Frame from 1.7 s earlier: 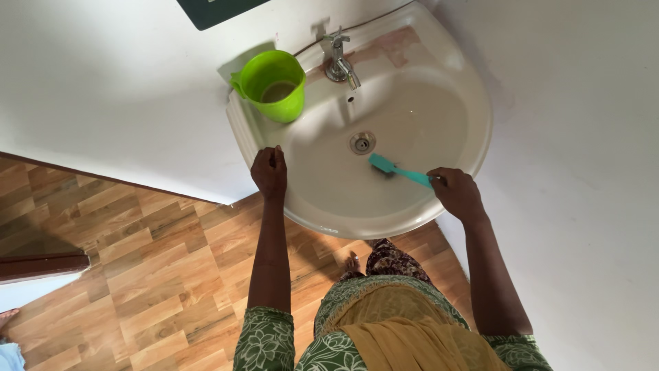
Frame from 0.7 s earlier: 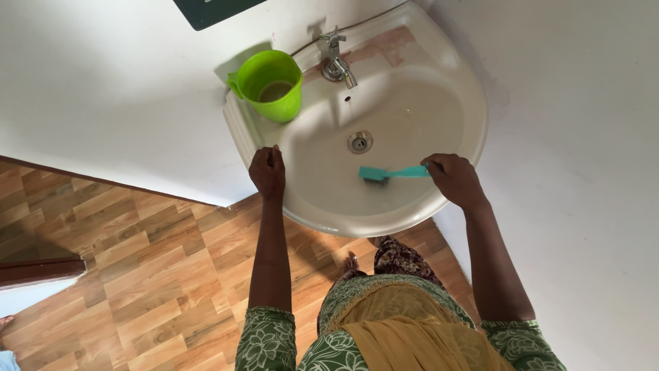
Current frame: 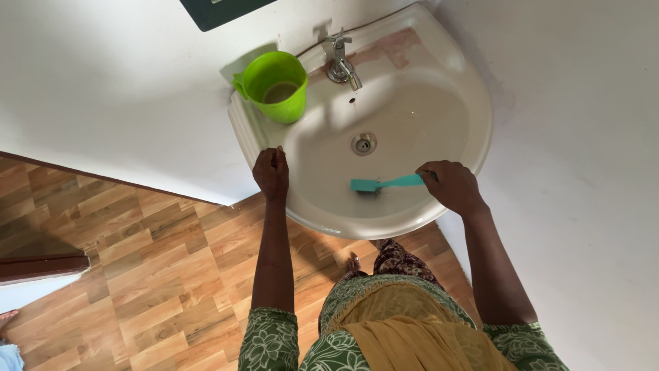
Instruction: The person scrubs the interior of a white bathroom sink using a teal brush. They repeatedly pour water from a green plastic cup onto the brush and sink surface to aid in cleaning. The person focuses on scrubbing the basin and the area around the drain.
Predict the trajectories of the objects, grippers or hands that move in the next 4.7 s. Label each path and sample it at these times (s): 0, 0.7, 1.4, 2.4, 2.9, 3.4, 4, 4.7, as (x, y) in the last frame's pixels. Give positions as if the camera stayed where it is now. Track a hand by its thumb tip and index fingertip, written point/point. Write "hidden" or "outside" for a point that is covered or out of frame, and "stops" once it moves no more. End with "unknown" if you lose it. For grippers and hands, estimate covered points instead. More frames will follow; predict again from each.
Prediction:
teal scrub brush: (391, 182) (396, 177) (373, 167) (328, 99) (294, 104) (329, 64) (419, 129) (400, 150)
green plastic cup: (275, 87) (275, 87) (275, 85) (274, 87) (279, 85) (265, 86) (264, 79) (264, 79)
left hand: (280, 147)/(280, 157) (280, 148)/(279, 158) (262, 93)/(248, 105) (277, 112)/(248, 96) (276, 109)/(254, 95) (265, 102)/(243, 97) (300, 143)/(295, 131) (313, 171)/(308, 158)
right hand: (424, 173)/(421, 173) (427, 170)/(424, 169) (397, 179)/(394, 170) (365, 130)/(352, 100) (313, 112)/(315, 108) (359, 72)/(356, 61) (428, 124)/(430, 119) (426, 138)/(421, 133)

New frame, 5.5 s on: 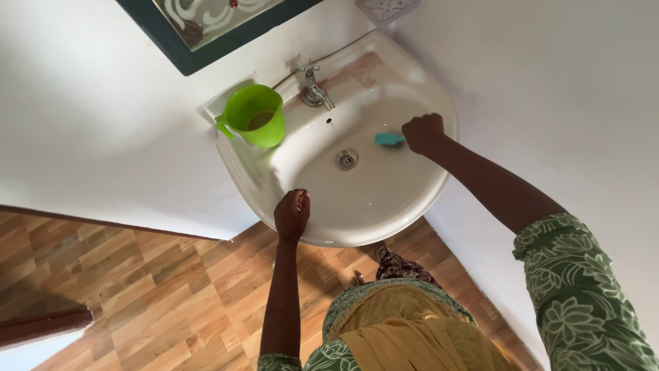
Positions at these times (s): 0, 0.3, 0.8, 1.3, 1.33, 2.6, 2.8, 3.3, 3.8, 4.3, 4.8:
teal scrub brush: (398, 139) (426, 142) (377, 153) (391, 127) (387, 131) (344, 136) (349, 128) (331, 152) (385, 123) (393, 118) (340, 153)
left hand: (307, 193)/(305, 192) (307, 195)/(305, 195) (307, 194)/(306, 196) (312, 197)/(308, 202) (312, 197)/(308, 202) (315, 195)/(311, 201) (314, 195)/(310, 201) (315, 198)/(309, 197) (317, 200)/(313, 202) stops
right hand: (418, 141)/(418, 140) (450, 134)/(452, 131) (399, 159)/(396, 156) (410, 131)/(405, 124) (408, 135)/(401, 126) (374, 135)/(362, 129) (385, 127)/(373, 121) (365, 146)/(352, 140) (419, 128)/(412, 117) (423, 128)/(419, 114) (367, 152)/(359, 142)

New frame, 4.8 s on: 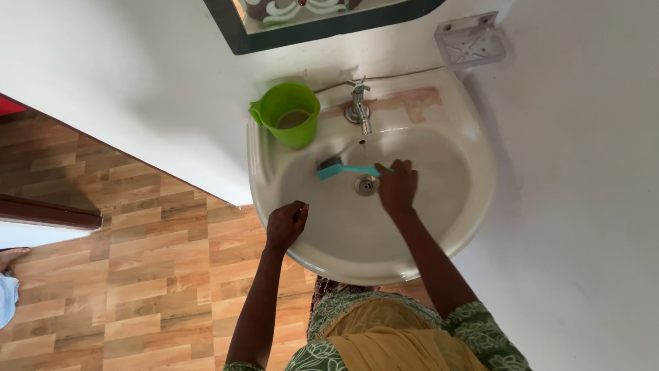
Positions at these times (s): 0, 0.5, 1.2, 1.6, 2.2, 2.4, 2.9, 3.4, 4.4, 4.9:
teal scrub brush: (354, 169) (401, 163) (420, 160) (360, 168) (360, 165) (374, 158) (351, 170) (402, 168) (377, 166) (342, 178)
right hand: (381, 178)/(377, 165) (431, 181)/(431, 168) (447, 180)/(445, 166) (389, 179)/(383, 169) (388, 177)/(382, 166) (406, 175)/(401, 163) (380, 176)/(372, 168) (431, 181)/(428, 171) (401, 180)/(394, 165) (371, 193)/(365, 178)

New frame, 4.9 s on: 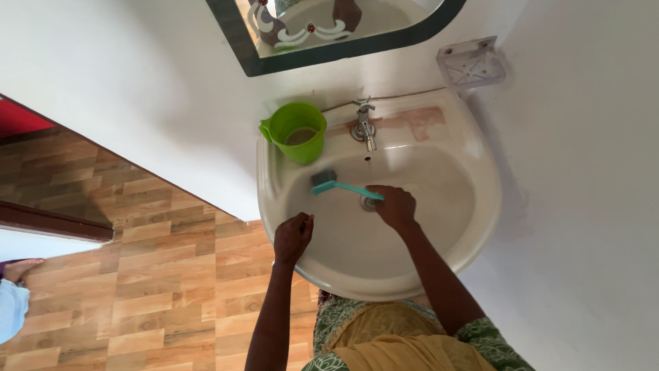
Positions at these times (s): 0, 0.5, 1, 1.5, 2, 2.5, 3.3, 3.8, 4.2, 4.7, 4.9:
teal scrub brush: (348, 188) (407, 172) (452, 154) (447, 129) (443, 122) (428, 145) (398, 167) (401, 164) (427, 143) (412, 139) (399, 129)
right hand: (377, 202)/(371, 187) (426, 197)/(433, 182) (454, 182)/(469, 168) (444, 150)/(454, 139) (446, 141)/(452, 138) (436, 166)/(444, 156) (414, 198)/(421, 182) (409, 197)/(415, 178) (426, 170)/(433, 156) (428, 157)/(428, 148) (411, 153)/(410, 141)

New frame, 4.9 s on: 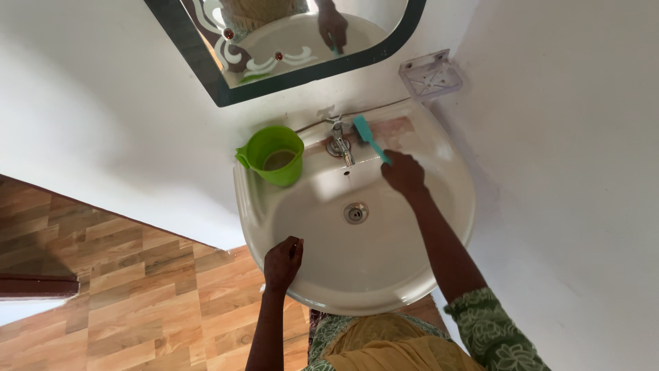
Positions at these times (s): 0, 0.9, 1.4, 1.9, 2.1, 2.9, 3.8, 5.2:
teal scrub brush: (373, 144) (388, 183) (434, 165) (387, 174) (425, 168) (395, 179) (380, 181) (408, 180)
right hand: (386, 166)/(384, 155) (397, 213)/(402, 195) (434, 195)/(441, 177) (398, 209)/(403, 190) (420, 201)/(430, 183) (419, 206)/(413, 189) (410, 200)/(398, 186) (437, 203)/(429, 187)

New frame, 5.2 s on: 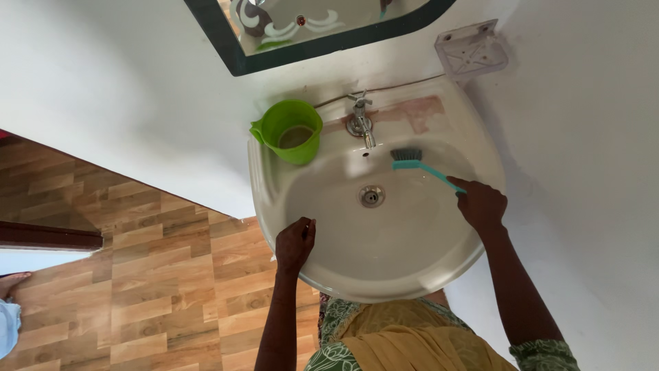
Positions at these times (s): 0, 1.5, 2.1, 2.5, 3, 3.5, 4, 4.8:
teal scrub brush: (430, 171) (432, 176) (389, 181) (380, 185) (425, 179) (390, 180) (373, 182) (380, 175)
right hand: (459, 197)/(452, 181) (457, 199)/(449, 183) (416, 197)/(407, 183) (407, 199)/(399, 184) (456, 198)/(448, 183) (419, 196)/(411, 180) (404, 196)/(394, 181) (406, 195)/(403, 179)

